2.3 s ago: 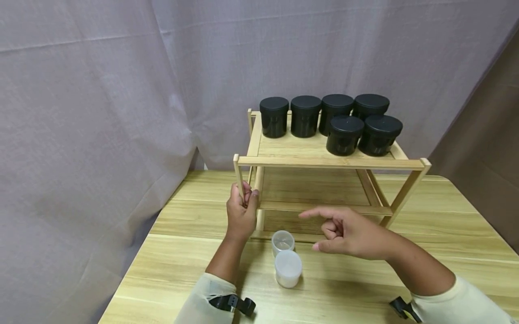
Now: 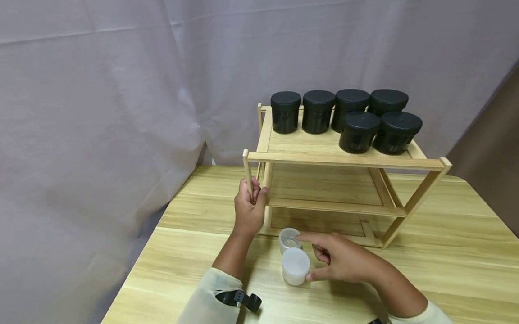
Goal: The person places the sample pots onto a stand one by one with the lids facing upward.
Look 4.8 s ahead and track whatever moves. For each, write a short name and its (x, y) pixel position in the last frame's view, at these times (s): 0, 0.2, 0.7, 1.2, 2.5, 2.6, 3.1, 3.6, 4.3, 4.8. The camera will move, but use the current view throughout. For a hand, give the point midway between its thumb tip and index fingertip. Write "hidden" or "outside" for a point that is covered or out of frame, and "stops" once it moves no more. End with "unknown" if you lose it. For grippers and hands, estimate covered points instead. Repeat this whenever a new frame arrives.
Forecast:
large frosted white lidded pot: (295, 266) (295, 266) (295, 266) (295, 266) (296, 268) (296, 267) (297, 260) (302, 252) (313, 234) (315, 221)
right hand: (306, 257) (305, 259) (303, 262) (303, 263) (304, 264) (304, 264) (306, 257) (313, 249) (325, 230) (327, 216)

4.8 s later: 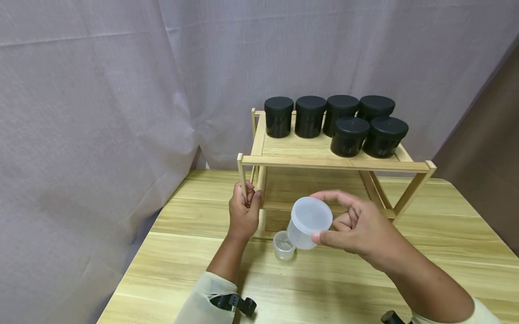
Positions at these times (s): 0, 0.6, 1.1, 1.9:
large frosted white lidded pot: (309, 222) (313, 212) (314, 195) (313, 163)
right hand: (320, 217) (323, 204) (326, 183) (326, 151)

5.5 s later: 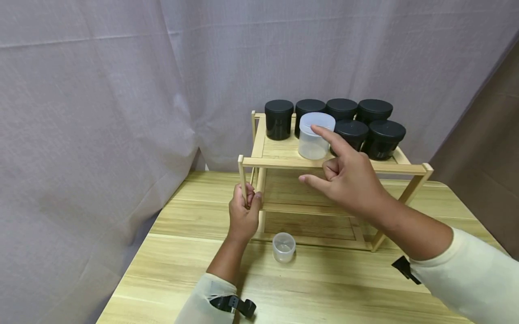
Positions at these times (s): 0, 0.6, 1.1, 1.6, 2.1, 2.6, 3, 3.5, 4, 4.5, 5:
right hand: (313, 154) (313, 176) (325, 195) (330, 201) (323, 214) (314, 222) (302, 230) (298, 234) (296, 239) (295, 242) (293, 245)

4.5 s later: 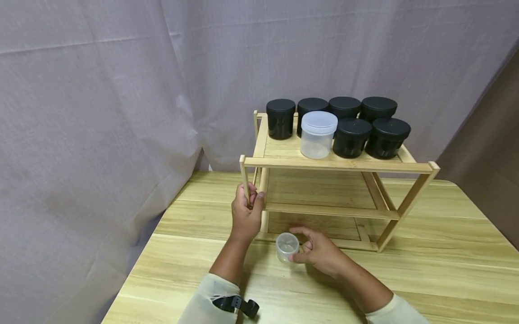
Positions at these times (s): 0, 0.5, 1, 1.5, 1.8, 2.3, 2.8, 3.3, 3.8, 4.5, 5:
small clear lidded pot: (287, 248) (287, 248) (287, 250) (288, 247) (290, 244) (292, 244) (296, 240) (302, 234) (302, 226) (302, 205) (295, 187)
right hand: (298, 242) (296, 245) (296, 246) (299, 243) (300, 241) (303, 240) (306, 236) (312, 231) (312, 223) (312, 199) (305, 179)

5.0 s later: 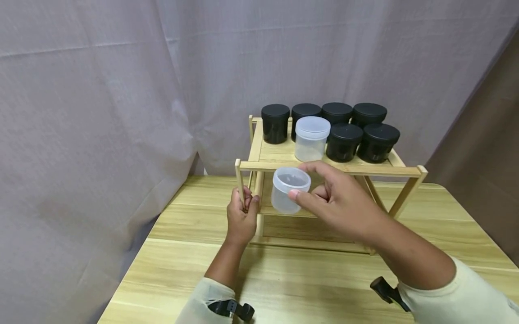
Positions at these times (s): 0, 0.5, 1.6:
small clear lidded pot: (289, 190) (285, 175) (275, 143)
right hand: (299, 182) (296, 165) (284, 138)

